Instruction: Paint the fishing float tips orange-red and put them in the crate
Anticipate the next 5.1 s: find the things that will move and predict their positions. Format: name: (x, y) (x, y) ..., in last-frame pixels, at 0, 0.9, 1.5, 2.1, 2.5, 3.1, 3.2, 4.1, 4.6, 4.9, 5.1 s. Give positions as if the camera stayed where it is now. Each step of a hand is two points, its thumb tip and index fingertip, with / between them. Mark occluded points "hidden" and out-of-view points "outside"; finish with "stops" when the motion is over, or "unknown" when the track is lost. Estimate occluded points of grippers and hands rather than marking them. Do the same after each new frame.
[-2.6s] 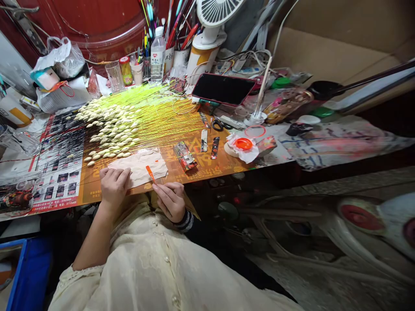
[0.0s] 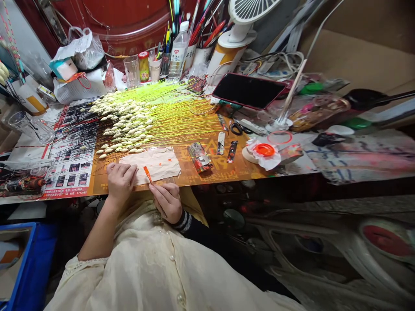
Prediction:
orange-tipped paintbrush: (151, 181) (144, 184) (143, 184) (141, 186) (138, 186) (138, 186) (138, 186) (139, 186) (141, 187) (143, 192) (146, 199)
cream fishing float with thin stem: (109, 170) (104, 174) (104, 174) (99, 176) (98, 176) (98, 175) (98, 175) (99, 175) (98, 175) hidden hidden
left hand: (137, 171)/(138, 167) (130, 173)/(133, 168) (130, 173)/(133, 167) (127, 174)/(127, 166) (126, 175)/(127, 167) unknown
right hand: (155, 195)/(150, 185) (149, 197)/(143, 189) (149, 196)/(143, 188) (148, 199)/(141, 191) (144, 198)/(137, 190) (143, 197)/(136, 189) unknown

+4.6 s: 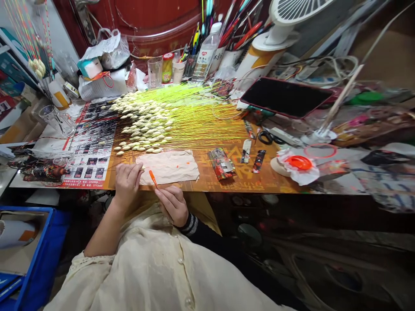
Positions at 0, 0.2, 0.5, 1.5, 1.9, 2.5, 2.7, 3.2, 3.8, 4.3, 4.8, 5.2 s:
orange-tipped paintbrush: (157, 186) (158, 190) (161, 198) (185, 181) (197, 173) (214, 171) (218, 172) (223, 171) (198, 167) (200, 171) (199, 172) (198, 166)
cream fishing float with thin stem: hidden hidden hidden hidden hidden hidden hidden hidden (141, 168) (149, 172) (144, 172) (138, 171)
left hand: (142, 172)/(144, 164) (145, 178)/(147, 168) (80, 180)/(77, 169) unknown
right hand: (161, 200)/(156, 191) (163, 203)/(158, 195) (164, 205)/(159, 202) unknown

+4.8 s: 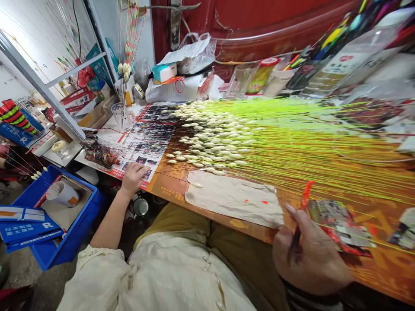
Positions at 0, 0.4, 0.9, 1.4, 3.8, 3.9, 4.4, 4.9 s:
orange-tipped paintbrush: (301, 219) (301, 211) (375, 210) hidden hidden hidden hidden hidden
cream fishing float with thin stem: (197, 185) (190, 181) (197, 174) (198, 174) (209, 173) (206, 173) (204, 173) (211, 174)
left hand: (143, 171)/(151, 168) (143, 171)/(151, 165) (259, 193)/(276, 189) (261, 194)/(277, 189) (267, 189)/(284, 186) (264, 190)/(280, 186) (261, 193)/(275, 187) (270, 190)/(279, 185)
right hand: (281, 224)/(302, 211) (283, 223)/(303, 208) (355, 234)/(394, 211) outside unknown

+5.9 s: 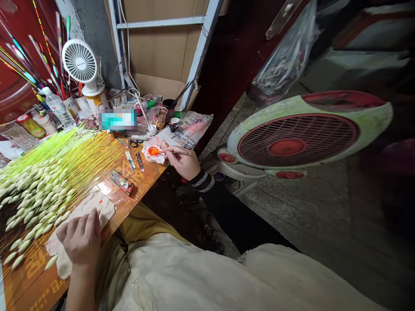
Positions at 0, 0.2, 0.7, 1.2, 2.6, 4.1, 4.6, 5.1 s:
orange-tipped paintbrush: (169, 151) (171, 152) (176, 149) (175, 150) (153, 187) hidden hidden (138, 201)
right hand: (168, 152)/(163, 152) (171, 152)/(166, 153) (177, 146)/(171, 150) (176, 147)/(170, 149) (159, 195)/(153, 189) unknown

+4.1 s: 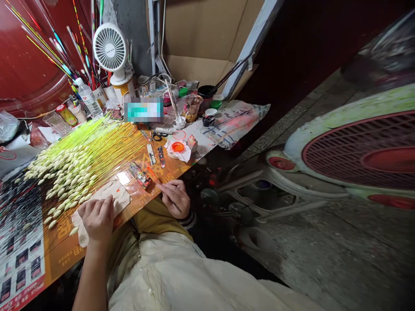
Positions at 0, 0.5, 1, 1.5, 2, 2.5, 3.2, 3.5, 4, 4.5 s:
orange-tipped paintbrush: hidden hidden (153, 195) (151, 194) (149, 195) (150, 194) (144, 200) stops

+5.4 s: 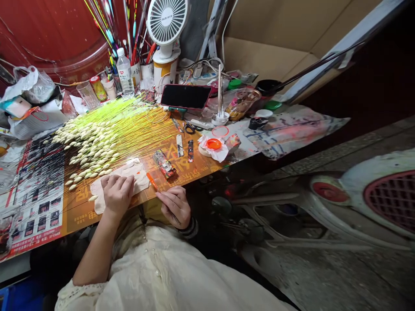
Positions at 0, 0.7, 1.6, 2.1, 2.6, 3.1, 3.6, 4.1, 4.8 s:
orange-tipped paintbrush: (158, 189) (153, 190) (153, 194) (149, 192) (149, 193) (150, 194) (142, 197) (139, 198) (139, 202)
left hand: (133, 182)/(134, 178) (134, 182)/(134, 179) (126, 185)/(127, 182) (122, 189)/(122, 185) (122, 189)/(122, 185) (121, 189)/(123, 185) (122, 190)/(123, 185) (122, 190)/(123, 185) (117, 192)/(118, 188)
right hand: (163, 202)/(157, 194) (160, 203)/(154, 194) (156, 209)/(149, 199) (153, 209)/(146, 197) (153, 209)/(145, 197) (151, 211)/(145, 199) (146, 214)/(138, 203) (147, 211)/(138, 203) (148, 214)/(139, 208)

